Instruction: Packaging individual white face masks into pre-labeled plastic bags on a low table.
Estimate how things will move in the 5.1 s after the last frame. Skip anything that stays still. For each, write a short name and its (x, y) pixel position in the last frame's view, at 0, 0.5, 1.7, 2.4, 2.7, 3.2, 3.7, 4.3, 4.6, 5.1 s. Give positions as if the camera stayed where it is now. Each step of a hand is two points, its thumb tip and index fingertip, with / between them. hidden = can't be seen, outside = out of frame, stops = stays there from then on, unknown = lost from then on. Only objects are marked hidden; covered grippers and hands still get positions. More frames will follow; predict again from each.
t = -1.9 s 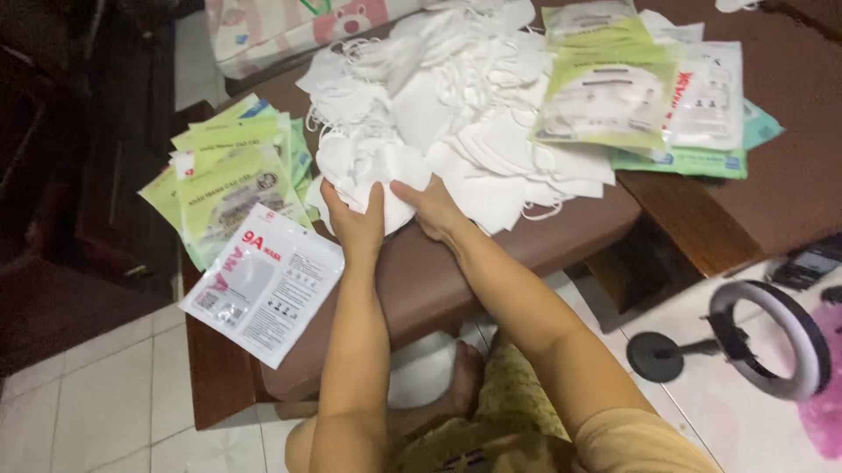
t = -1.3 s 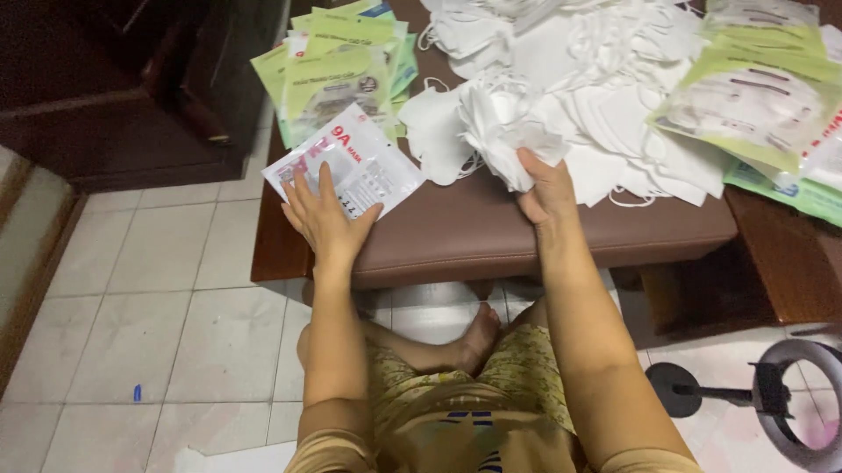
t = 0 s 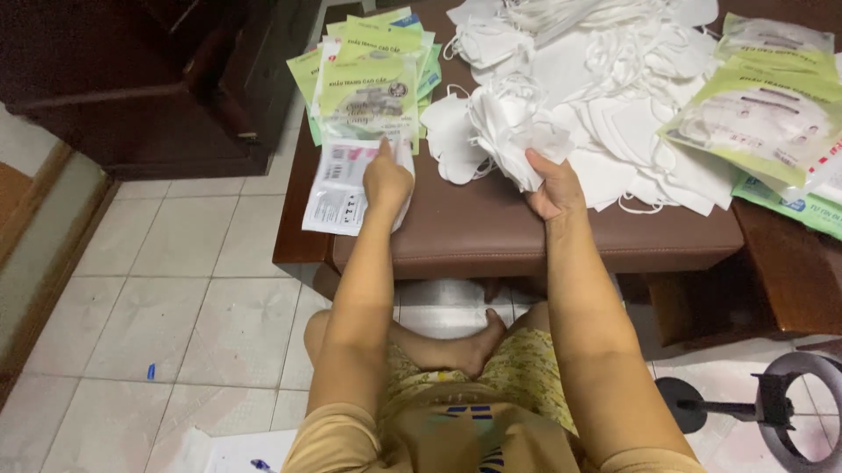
white 9A mask plastic bag: (357, 187) (376, 210) (392, 205) (425, 199) (433, 193) (416, 228) (436, 360) (441, 312) (446, 304) (669, 186)
bunch of white face masks: (516, 129) (453, 184) (453, 241) (449, 202) hidden hidden hidden hidden hidden hidden
left hand: (396, 168)/(385, 143) (439, 206)/(438, 190) (444, 212)/(443, 195) (480, 252)/(464, 214) (423, 255)/(425, 262) (443, 338)/(445, 308) (430, 350)/(426, 347) (424, 299)/(414, 306) (398, 277)/(402, 281) (376, 266)/(378, 255)
right hand: (525, 156)/(537, 129) (472, 202)/(475, 176) (458, 234)/(463, 227) (460, 246)/(460, 235) (457, 247)/(460, 226) (471, 252)/(467, 231) (463, 338)/(440, 329) (467, 284)/(472, 286) (501, 276)/(495, 274) (701, 236)/(712, 224)

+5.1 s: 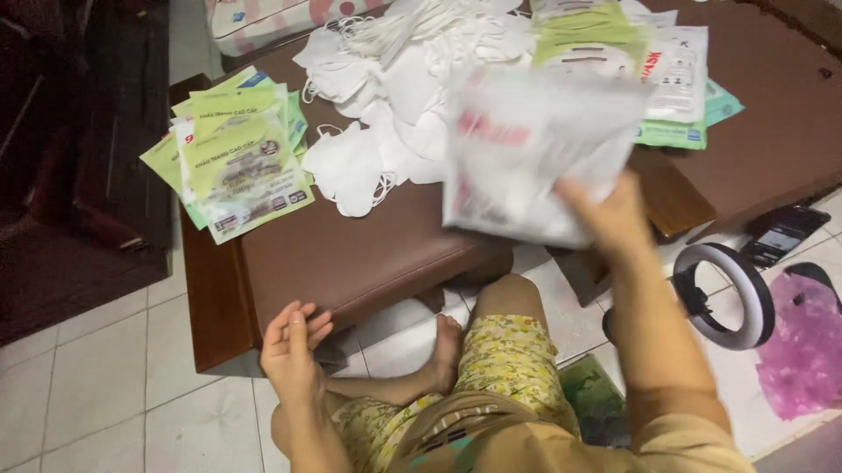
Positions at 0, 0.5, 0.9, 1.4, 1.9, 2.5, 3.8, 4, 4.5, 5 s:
white 9A mask plastic bag: (542, 155) (585, 66) (598, 69) stops
stack of white face masks: hidden hidden hidden hidden hidden hidden (282, 152) (280, 152) (292, 157) (314, 144)
white face mask: hidden hidden hidden (347, 119) (347, 167) (340, 187) hidden hidden hidden hidden
white face mask: hidden hidden hidden hidden hidden hidden (357, 172) (357, 173) (351, 142) (364, 141)
left hand: (294, 318)/(294, 306) (320, 286)/(316, 272) (275, 136)/(275, 135) (297, 157)/(269, 130) (268, 141)/(270, 140) (267, 144)/(271, 147) (261, 160)/(259, 139) (259, 159)/(257, 140) (265, 135)/(277, 138) (260, 128)/(289, 135)
right hand: (565, 193)/(572, 180) (546, 86)/(558, 58) (346, 159)/(355, 117) (366, 118)/(376, 93) (365, 121)/(364, 114) (355, 200)/(340, 184) (369, 160)/(377, 129) (374, 156)/(377, 133) (365, 117)/(370, 118) (365, 121)/(369, 124)

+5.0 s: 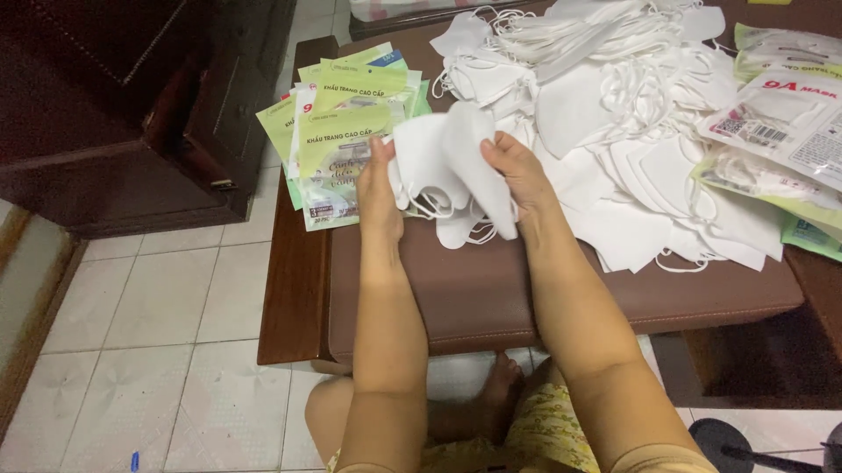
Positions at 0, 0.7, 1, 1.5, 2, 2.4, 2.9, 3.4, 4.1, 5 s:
stack of white face masks: (424, 160) (412, 170) (428, 170) (381, 160) (380, 166) (435, 177) (395, 166) (391, 171) (431, 184) (413, 160)
white face mask: (479, 164) (454, 157) (440, 168) hidden hidden hidden hidden hidden hidden hidden
white face mask: hidden hidden hidden (459, 191) (466, 167) (443, 168) hidden hidden hidden hidden
white face mask: hidden hidden hidden hidden hidden hidden (457, 192) (469, 161) (433, 178) hidden
left hand: (371, 136)/(396, 140) (401, 147)/(403, 136) (398, 144)/(407, 137) (355, 162)/(318, 129) (351, 164)/(344, 135) (398, 150)/(380, 121) (369, 157)/(327, 123) (364, 157)/(324, 127) (411, 159)/(372, 119) (400, 159)/(400, 144)
right hand: (487, 143)/(489, 146) (486, 136)/(491, 134) (474, 146)/(479, 143) (473, 180)/(489, 145) (496, 141)/(498, 133) (480, 142)/(488, 113) (462, 178)/(479, 133) (493, 138)/(498, 127) (446, 154)/(490, 113) (543, 154)/(552, 110)

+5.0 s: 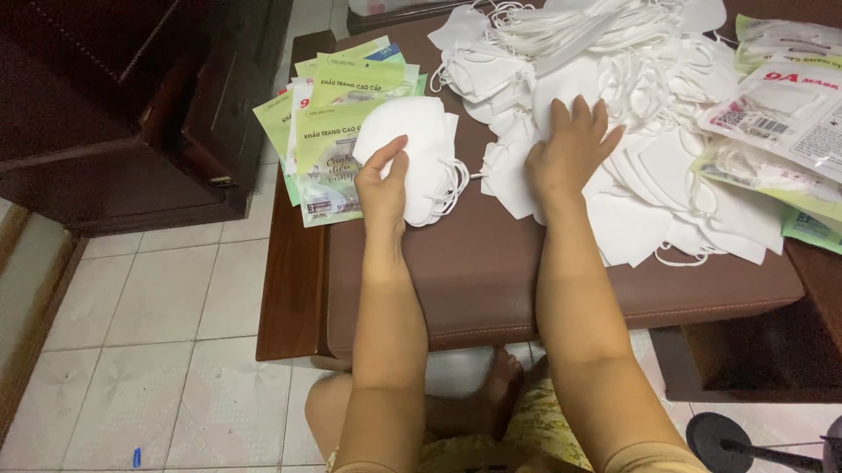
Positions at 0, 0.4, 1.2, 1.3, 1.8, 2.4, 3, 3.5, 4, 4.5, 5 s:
stack of white face masks: (414, 155) (412, 155) (433, 164) (438, 167) (421, 162) (423, 163) (407, 159) (407, 158) (423, 163) (410, 166) (410, 162)
white face mask: (568, 95) (567, 95) (451, 147) (442, 157) hidden hidden hidden hidden hidden hidden hidden
white face mask: hidden hidden hidden hidden (568, 93) (565, 98) (468, 140) hidden hidden hidden hidden
white face mask: hidden hidden hidden hidden (507, 177) (507, 177) (502, 174) (499, 172) (497, 173) (475, 163) (439, 154)
left hand: (401, 154)/(401, 139) (401, 153)/(399, 139) (419, 142)/(427, 144) (423, 152)/(425, 154) (406, 158)/(352, 118) (409, 160)/(416, 141) (391, 132)/(410, 138) (394, 150)/(379, 130) (409, 161)/(418, 146) (404, 146)/(405, 145) (405, 147)/(405, 150)
right hand: (545, 149)/(554, 104) (547, 141)/(558, 105) (484, 133)/(481, 128) (473, 134)/(474, 132) (521, 157)/(545, 105) (545, 128)/(543, 119) (514, 115)/(512, 107) (487, 171)/(498, 140) (498, 174)/(497, 161) (502, 132)/(504, 124) (443, 180)/(457, 124)

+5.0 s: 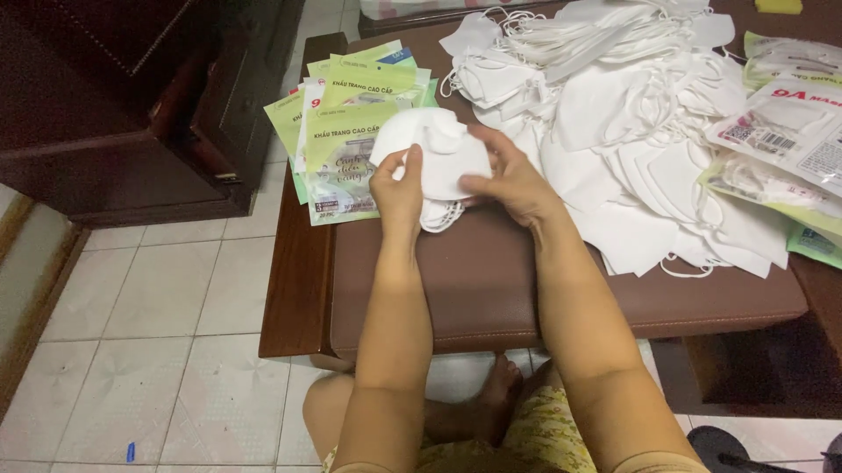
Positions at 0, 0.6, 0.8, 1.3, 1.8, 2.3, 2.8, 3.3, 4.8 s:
stack of white face masks: (421, 164) (452, 203) (450, 191) (457, 193) (439, 164) (430, 157) (410, 146) (464, 199) (452, 144)
white face mask: hidden hidden hidden hidden (523, 164) (521, 159) (520, 168) (474, 188) hidden
left hand: (416, 149)/(416, 153) (467, 171)/(455, 184) (457, 164)/(449, 172) (454, 167)/(447, 172) (424, 154)/(425, 153) (420, 148)/(409, 150) (406, 145)/(403, 147) (469, 168)/(460, 173) (434, 135)/(431, 137)
right hand: (454, 183)/(469, 129) (459, 171)/(482, 122) (462, 161)/(480, 124) (480, 167)/(486, 150) (549, 178)/(548, 140) (554, 142)/(552, 113) (557, 162)/(559, 113) (485, 166)/(492, 139) (558, 112)/(571, 84)

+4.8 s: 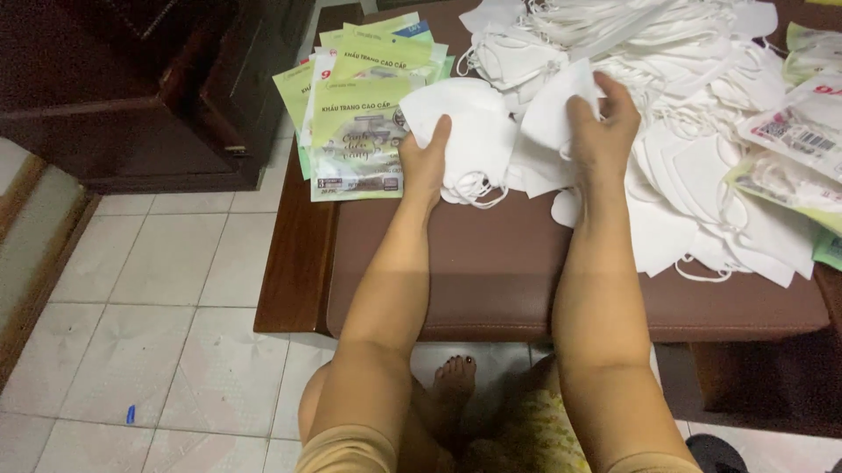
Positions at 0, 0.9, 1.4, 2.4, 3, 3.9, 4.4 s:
stack of white face masks: (463, 134) (473, 156) (460, 165) (489, 183) (481, 205) (450, 174) (428, 171)
white face mask: (558, 112) (503, 130) hidden hidden hidden hidden hidden
white face mask: hidden hidden hidden hidden hidden (557, 148) (525, 222)
left hand: (444, 124)/(441, 125) (467, 137)/(467, 139) (444, 152)/(443, 155) (481, 181)/(474, 176) (452, 173)/(475, 176) (426, 161)/(417, 175) (413, 159)/(405, 174)
right hand: (579, 105)/(595, 74) (500, 143)/(529, 81) (546, 124)/(570, 91) (545, 170)/(553, 157) (582, 158)/(584, 164) (550, 191)/(563, 170) (566, 183)/(590, 172)

